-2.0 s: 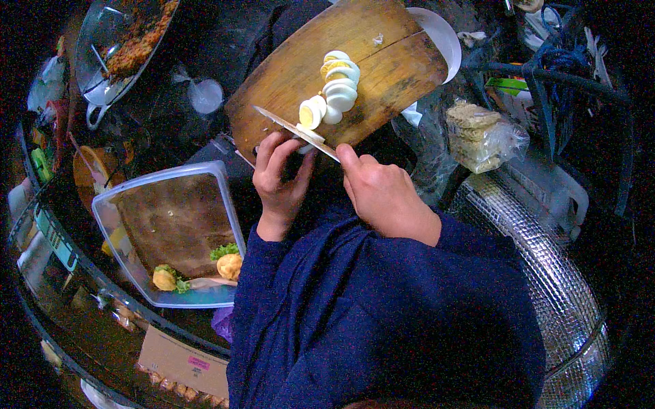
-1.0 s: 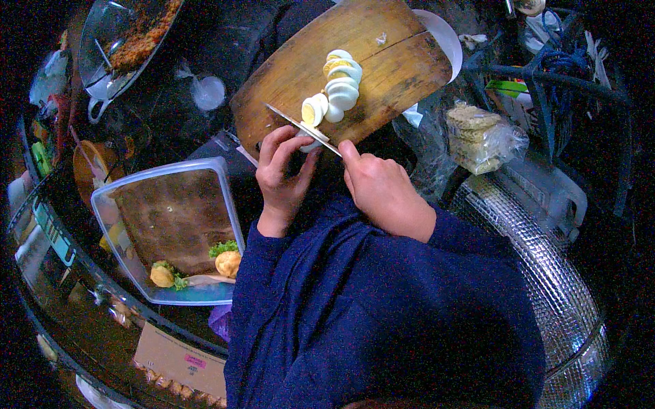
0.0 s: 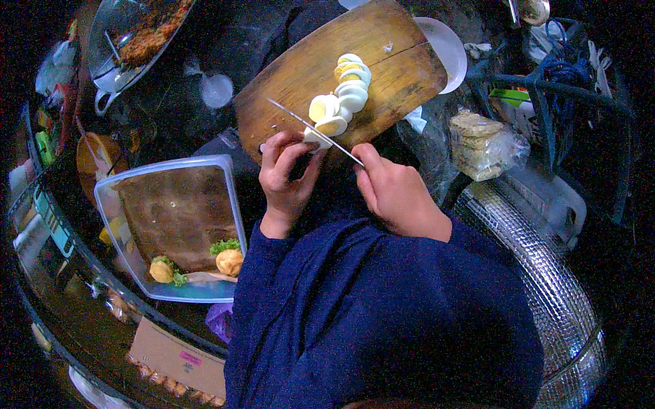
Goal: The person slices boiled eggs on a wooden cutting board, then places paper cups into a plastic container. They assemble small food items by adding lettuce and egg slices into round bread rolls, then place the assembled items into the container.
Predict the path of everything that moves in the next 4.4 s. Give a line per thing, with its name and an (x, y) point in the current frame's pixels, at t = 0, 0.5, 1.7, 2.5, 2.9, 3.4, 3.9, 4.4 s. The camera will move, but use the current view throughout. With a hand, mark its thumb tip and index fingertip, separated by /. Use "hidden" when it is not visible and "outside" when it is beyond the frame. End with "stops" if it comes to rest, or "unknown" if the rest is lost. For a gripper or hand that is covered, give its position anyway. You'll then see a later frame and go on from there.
right hand: (360, 173)/(359, 155) (361, 185)/(359, 162) (346, 172)/(349, 155) (345, 170)/(346, 153) (342, 167)/(345, 152) (350, 168)/(351, 152) (350, 163)/(349, 142) (357, 169)/(355, 151)

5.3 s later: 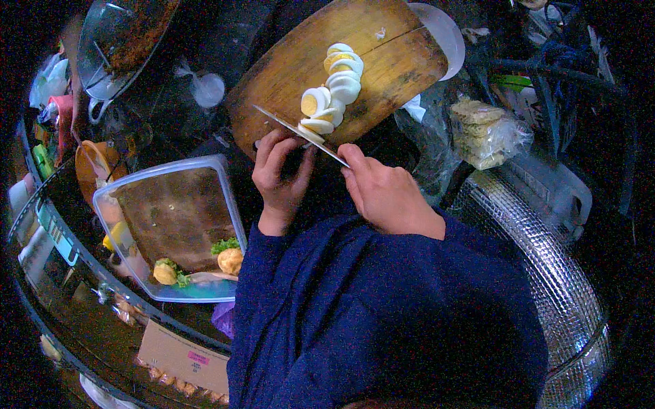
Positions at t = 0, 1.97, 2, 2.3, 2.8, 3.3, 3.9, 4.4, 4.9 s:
right hand: (345, 173)/(345, 152) (350, 165)/(345, 144) (350, 166)/(345, 144) (351, 167)/(347, 145) (355, 173)/(351, 156) (341, 167)/(344, 153) (339, 163)/(340, 150) (334, 159)/(337, 146) (340, 168)/(333, 142)

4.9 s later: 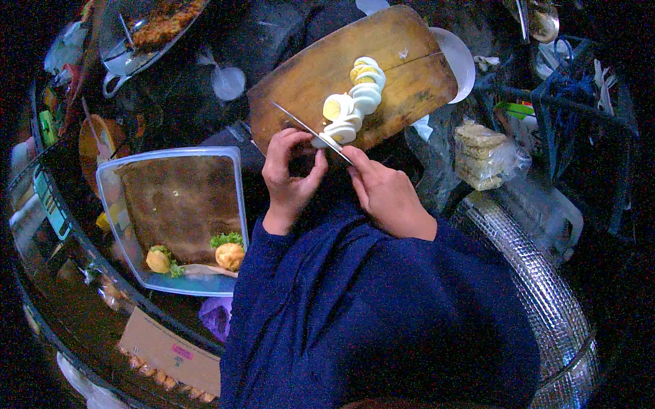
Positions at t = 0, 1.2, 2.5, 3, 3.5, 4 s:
kitchen knife: (316, 136) (464, 63) (447, 83) stops
stack of white paper cups: (372, 4) (372, 4) (372, 4) (372, 4) (372, 4) (385, 9)
left hand: (318, 151)/(307, 135) (311, 148)/(301, 131) (270, 236)/(261, 227) (169, 270)/(159, 269) (169, 293)/(163, 284) (172, 258)/(165, 247)
right hand: (351, 174)/(347, 149) (453, 92)/(467, 78) (435, 116)/(435, 111) (413, 130)/(400, 100) (290, 78)/(293, 72) outside

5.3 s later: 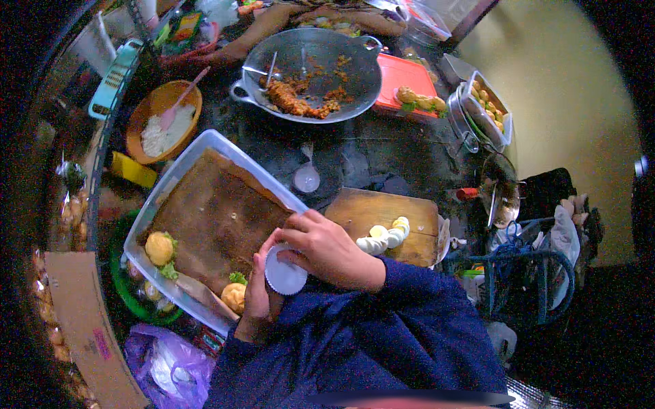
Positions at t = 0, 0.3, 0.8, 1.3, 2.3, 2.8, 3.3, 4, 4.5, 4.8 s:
stack of white paper cups: (286, 270) (279, 266) (281, 270) (281, 268) (258, 262) (243, 267) (263, 267) (252, 269) (241, 265) (252, 258)
white paper cup: hidden hidden hidden hidden (274, 249) (274, 226) stops
white paper cup: hidden hidden hidden hidden hidden hidden hidden (256, 265) (246, 207) (246, 207)
left hand: (249, 249)/(280, 230) (248, 251)/(276, 226) (259, 262)/(278, 229) (254, 260)/(277, 231) (255, 257)/(247, 225) (231, 260)/(225, 233) (249, 268)/(252, 236) (246, 268)/(239, 234) (226, 259)/(221, 231) (231, 254)/(232, 226)
right hand: (279, 252)/(283, 241) (268, 272)/(271, 260) (275, 274)/(274, 263) (273, 277)/(275, 265) (301, 251)/(302, 251) (274, 251)/(278, 240) (264, 293)/(265, 285) (264, 278)/(267, 273) (253, 232)/(254, 223) (246, 277)/(245, 264)

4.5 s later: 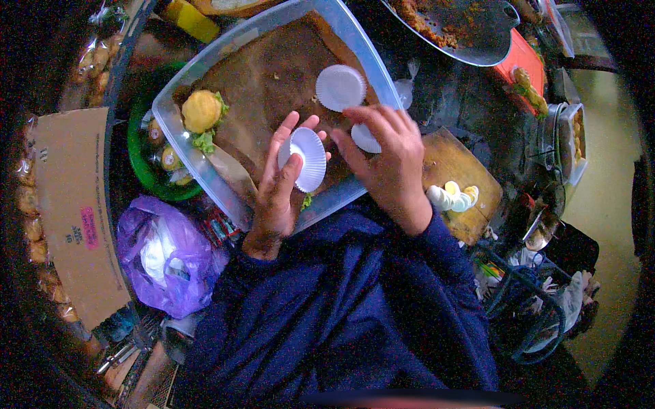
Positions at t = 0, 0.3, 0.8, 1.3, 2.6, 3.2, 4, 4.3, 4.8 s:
stack of white paper cups: (303, 160) (322, 157) (319, 162) (305, 156) (296, 150) (287, 144) (274, 156) (288, 156) (285, 154)
white paper cup: hidden hidden hidden (317, 154) (308, 69) stops
white paper cup: hidden hidden hidden hidden hidden (298, 149) (295, 117) stops
left hand: (298, 149)/(296, 112) (311, 147)/(315, 111) (303, 149)/(316, 113) (313, 159)/(305, 113) (273, 143)/(287, 107) (290, 150)/(283, 109) (270, 159)/(261, 117) (279, 166)/(281, 118) (275, 165)/(279, 116)
right hand: (344, 129)/(351, 119) (312, 180)/(316, 163) (310, 178)/(313, 168) (326, 172)/(328, 166) (289, 169)/(289, 153) (304, 159)/(307, 151) (294, 177)/(294, 165) (284, 196)/(289, 180) (281, 182)/(285, 174)

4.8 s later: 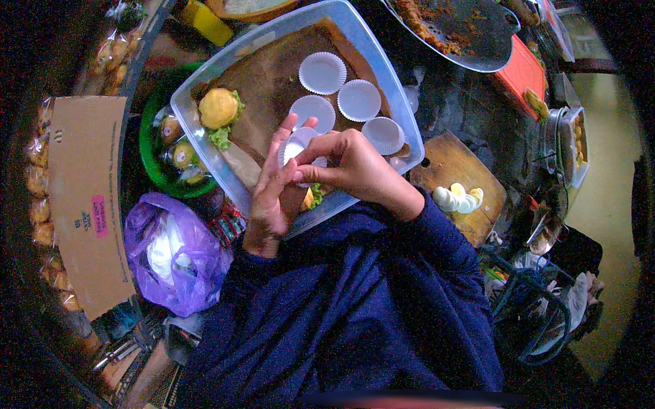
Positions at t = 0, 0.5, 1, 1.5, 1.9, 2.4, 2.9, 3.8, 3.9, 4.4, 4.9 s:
stack of white paper cups: (300, 150) (302, 155) (285, 147) (303, 149) (302, 147) (301, 153) (300, 157) (311, 112) (307, 114) (291, 119) (306, 107)
white paper cup: hidden hidden (355, 134) (337, 162) stops
left hand: (291, 158)/(294, 115) (298, 160)/(296, 116) (281, 148)/(272, 110) (296, 158)/(296, 113) (297, 157)/(299, 115) (306, 171)/(300, 115) (293, 167)/(291, 114) (280, 126)/(267, 89) (284, 125)/(273, 89) (283, 123)/(274, 92) (279, 121)/(276, 97)
right hand: (295, 177)/(298, 171) (308, 170)/(308, 163) (376, 149)/(376, 141) (308, 181)/(309, 165) (304, 176)/(305, 161) (308, 174)/(308, 164) (312, 158)/(312, 149) (324, 89)/(327, 81) (320, 90)/(323, 82) (294, 104)/(298, 91) (287, 111)/(292, 99)

